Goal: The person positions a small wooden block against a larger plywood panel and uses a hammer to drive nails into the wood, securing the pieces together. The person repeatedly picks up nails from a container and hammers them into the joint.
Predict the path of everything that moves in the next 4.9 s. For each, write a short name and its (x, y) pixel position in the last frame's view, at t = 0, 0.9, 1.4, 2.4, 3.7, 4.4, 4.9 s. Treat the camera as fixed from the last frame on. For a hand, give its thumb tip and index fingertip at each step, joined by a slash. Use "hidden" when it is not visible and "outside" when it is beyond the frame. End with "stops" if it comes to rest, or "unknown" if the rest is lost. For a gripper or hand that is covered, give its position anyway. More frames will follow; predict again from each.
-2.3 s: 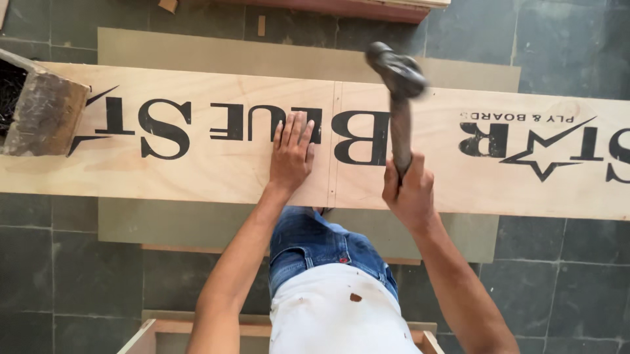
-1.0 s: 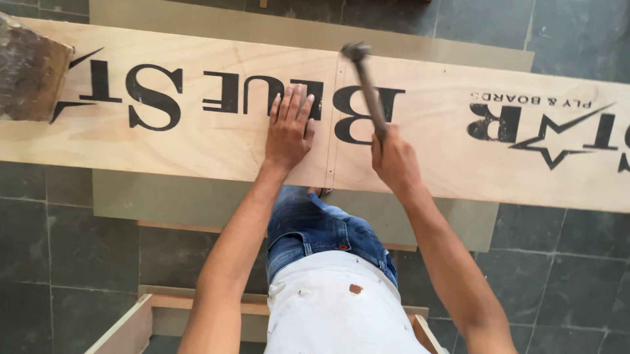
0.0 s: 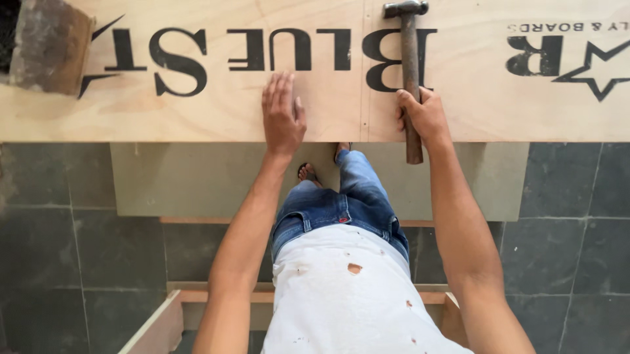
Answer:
ball-peen hammer with wooden handle: (411, 79) (407, 84) (381, 74) (377, 75) (409, 86) stops
wooden box of nails: (39, 47) (67, 59) (214, 67) (220, 69) stops
small metal nail: hidden hidden hidden (227, 55) (368, 64) stops
left hand: (298, 98)/(292, 74) (105, 72)/(97, 74) (250, 73)/(243, 68) (223, 51)/(223, 45) (369, 64)/(368, 58) stops
right hand: (400, 94)/(401, 104) (397, 98)/(399, 109) (366, 87)/(368, 94) (364, 86)/(365, 94) (395, 98)/(399, 107) stops

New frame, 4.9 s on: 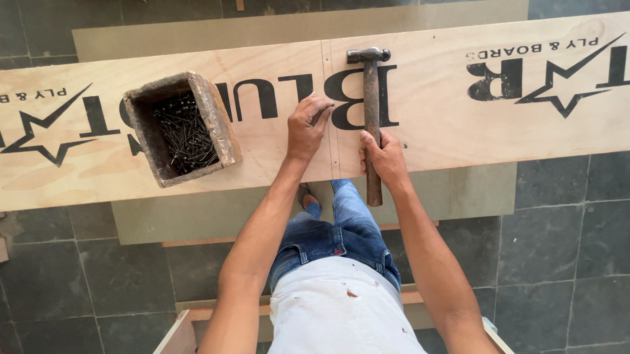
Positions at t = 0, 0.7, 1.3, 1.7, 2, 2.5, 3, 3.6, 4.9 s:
ball-peen hammer with wooden handle: (372, 123) (374, 120) (375, 132) (376, 134) (377, 136) (365, 139) (370, 133) (401, 145) (367, 141)
left hand: (333, 108)/(331, 102) (332, 105)/(330, 100) (333, 108)/(331, 102) (333, 109)/(332, 104) (332, 109)/(331, 104) (331, 109)/(329, 105) (331, 109)/(330, 105) (314, 142)/(312, 123) (320, 148)/(307, 117)
right hand: (363, 132)/(365, 143) (366, 131)/(363, 132) (390, 169)/(401, 165) (387, 171)/(398, 166) (385, 174)/(397, 167) (382, 171)/(395, 168) (381, 166)/(393, 162) (389, 177)/(403, 176) (373, 174)/(384, 171)

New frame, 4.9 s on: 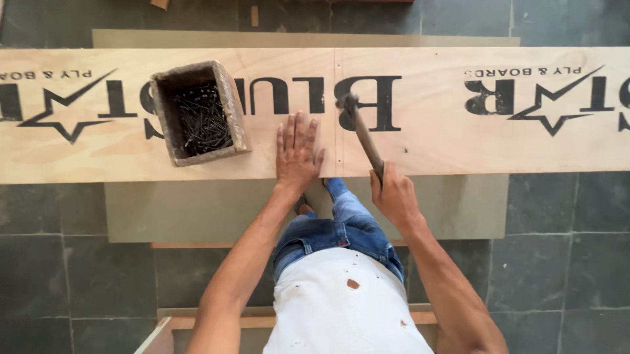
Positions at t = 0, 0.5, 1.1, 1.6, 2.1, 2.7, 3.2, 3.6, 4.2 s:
ball-peen hammer with wooden handle: (367, 144) (404, 172) (398, 196) (372, 146) (412, 147) (359, 152) (369, 148) (362, 146) (388, 149)
left hand: (322, 149)/(312, 118) (321, 151)/(311, 121) (321, 152)/(310, 121) (321, 151)/(309, 119) (321, 153)/(311, 121) (321, 152)/(312, 121) (322, 152)/(312, 121) (319, 152)/(309, 121) (321, 209)/(325, 189)
right hand: (372, 174)/(382, 172) (378, 176)/(382, 179) (367, 182)/(372, 184) (377, 179)/(386, 177) (388, 180)/(398, 178) (367, 181)/(378, 178) (370, 177)/(381, 175) (365, 180)/(376, 177) (360, 211)/(358, 205)

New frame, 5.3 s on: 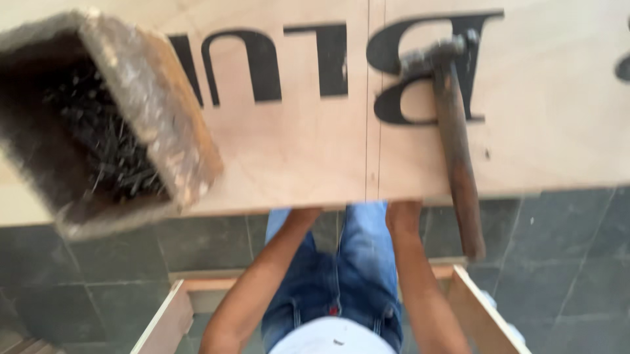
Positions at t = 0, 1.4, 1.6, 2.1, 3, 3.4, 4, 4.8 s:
ball-peen hammer with wooden handle: (456, 143) (447, 123) (449, 123) (437, 192) (429, 213) stops
small metal nail: hidden hidden hidden (358, 208) (365, 188) stops
left hand: (331, 179)/(329, 168) (130, 119)/(135, 112) (88, 132)/(78, 124) (343, 220)/(344, 211) (363, 190)/(362, 184) stops
right hand: (394, 176)/(387, 171) (438, 160)/(466, 140) (438, 165)/(468, 143) (424, 200)/(443, 178) (416, 223)/(428, 199) stops

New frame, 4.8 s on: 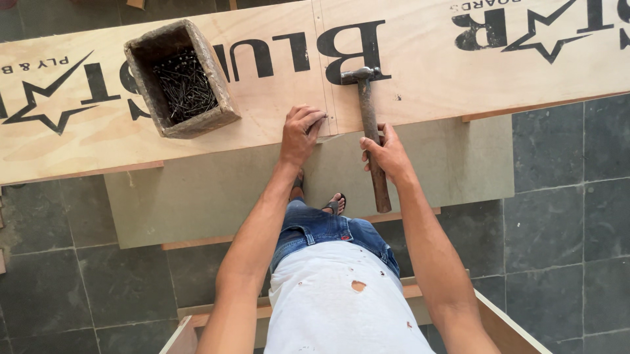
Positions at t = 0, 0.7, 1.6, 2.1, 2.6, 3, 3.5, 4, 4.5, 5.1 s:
ball-peen hammer with wooden handle: (372, 138) (377, 149) (365, 141) (363, 144) (355, 146) (356, 142) (357, 145) (366, 140) (381, 149) (356, 148)
left hand: (323, 120)/(324, 115) (323, 120)/(325, 115) (323, 120)/(325, 115) (324, 121)/(325, 115) (323, 121)/(324, 116) (322, 121)/(323, 116) (323, 122)/(324, 117) (322, 123)/(324, 115) (302, 163)/(303, 137) (304, 167)/(302, 136)
right hand: (361, 140)/(370, 129) (373, 162)/(378, 126) (375, 173)/(376, 134) (371, 178)/(373, 141) (368, 176)/(366, 140) (367, 174)/(369, 139) (369, 173)/(372, 139) (376, 175)/(384, 159) (376, 183)/(383, 171) (367, 172)/(376, 162)

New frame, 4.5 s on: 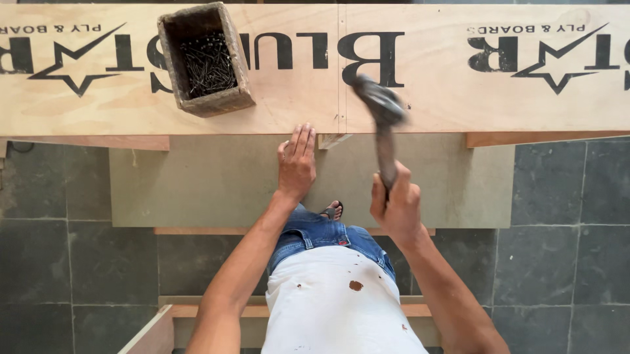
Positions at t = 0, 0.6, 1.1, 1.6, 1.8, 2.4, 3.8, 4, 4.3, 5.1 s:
ball-peen hammer with wooden handle: (386, 146) (362, 143) (359, 145) (359, 148) (402, 188) (358, 143) (372, 147) (360, 139) (354, 145) (359, 158)
left hand: (307, 155)/(312, 130) (308, 159)/(311, 128) (309, 162)/(312, 131) (310, 161)/(311, 132) (310, 162)/(311, 131) (310, 220)/(309, 225) (299, 149)/(302, 120) (298, 151)/(302, 121) (297, 149)/(301, 119) (208, 76)/(208, 68)
right hand: (377, 178)/(385, 167) (369, 168)/(379, 159) (367, 171)/(374, 163) (363, 176)/(371, 168) (368, 184)/(376, 180) (358, 170)/(368, 167) (365, 171)/(374, 167) (363, 167)/(372, 164) (359, 169)/(369, 167) (352, 165)/(356, 172)

